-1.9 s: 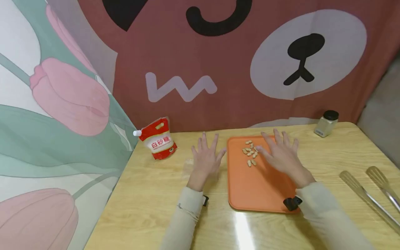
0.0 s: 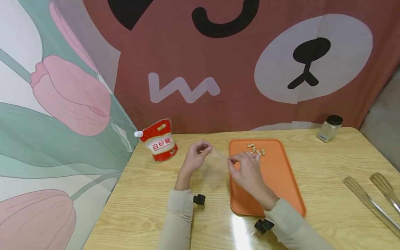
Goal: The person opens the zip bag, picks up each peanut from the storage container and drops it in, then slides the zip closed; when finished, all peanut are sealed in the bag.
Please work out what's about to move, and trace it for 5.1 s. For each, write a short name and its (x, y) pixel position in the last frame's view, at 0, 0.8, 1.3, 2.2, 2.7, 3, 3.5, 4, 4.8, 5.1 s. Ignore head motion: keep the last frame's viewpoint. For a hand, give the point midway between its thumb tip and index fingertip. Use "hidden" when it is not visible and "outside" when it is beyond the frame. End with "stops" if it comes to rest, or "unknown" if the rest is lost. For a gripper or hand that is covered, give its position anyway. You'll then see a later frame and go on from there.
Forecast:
small clear zip bag: (217, 162) (220, 162) (222, 162) stops
left hand: (214, 148) (222, 149) (225, 152) (217, 156) (229, 153) stops
right hand: (229, 162) (226, 156) (225, 156) (239, 154) (237, 154) (237, 155) (238, 157) (252, 147) (258, 167) (260, 165)

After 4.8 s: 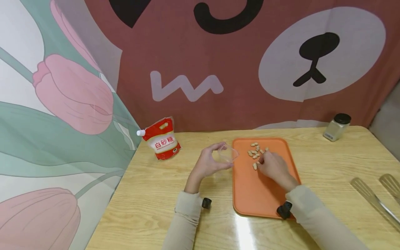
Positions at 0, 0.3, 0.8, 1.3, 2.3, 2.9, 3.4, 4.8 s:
peanut in shell: (259, 164) (259, 164) (260, 155) (232, 145) (226, 150) hidden hidden hidden
peanut in shell: (255, 167) (255, 167) (255, 167) (255, 167) (255, 167) (255, 167) (254, 166) (250, 156)
right hand: (262, 166) (263, 165) (260, 157) (234, 147) (229, 151) (238, 147) (251, 158) (253, 158)

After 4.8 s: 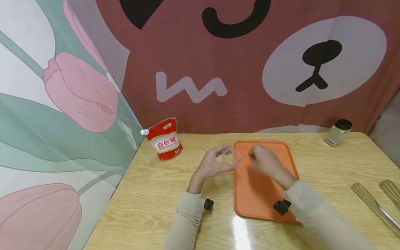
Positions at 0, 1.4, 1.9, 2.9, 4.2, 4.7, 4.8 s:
peanut in shell: (252, 158) (226, 153) hidden hidden hidden hidden hidden
peanut in shell: (268, 153) (268, 153) (268, 153) (268, 153) (243, 143) (234, 147) (233, 148)
right hand: (255, 160) (229, 152) (247, 145) (271, 156) (244, 144) (236, 149) (234, 150)

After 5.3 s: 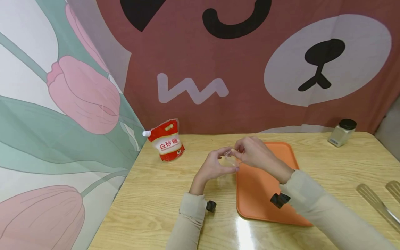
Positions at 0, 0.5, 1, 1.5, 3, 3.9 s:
peanut in shell: (264, 162) (264, 162) (264, 162) (264, 162) (255, 149) (233, 151)
right hand: (234, 154) (236, 153) (253, 150) (265, 161) (257, 152) (235, 154)

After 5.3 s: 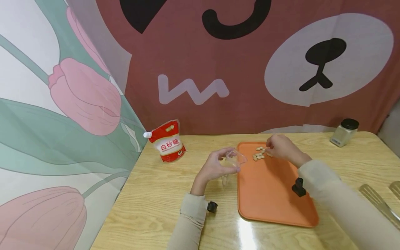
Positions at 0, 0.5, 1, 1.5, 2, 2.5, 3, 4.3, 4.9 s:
peanut in shell: (267, 153) (269, 153) (269, 153) (258, 145) (236, 153) (233, 156) hidden hidden hidden
right hand: (268, 151) (271, 156) (271, 156) (259, 147) (239, 155) (236, 157) (237, 155) (262, 160) (262, 156)

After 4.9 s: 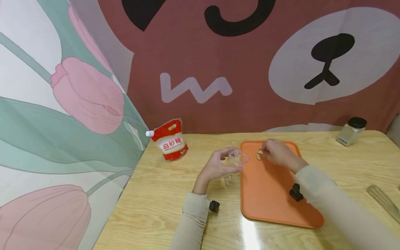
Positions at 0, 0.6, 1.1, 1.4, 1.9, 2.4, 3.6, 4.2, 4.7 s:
peanut in shell: (261, 149) (240, 147) (235, 152) (234, 155) hidden hidden hidden hidden hidden
peanut in shell: (260, 153) hidden hidden hidden hidden hidden (258, 155) (255, 146) (237, 152)
peanut in shell: (258, 157) (258, 157) (258, 157) (258, 157) (258, 157) (258, 157) (257, 158) (255, 148) (237, 153)
right hand: (265, 156) (242, 150) (237, 156) (237, 158) (239, 153) (256, 151) (261, 159) (256, 149) (239, 154)

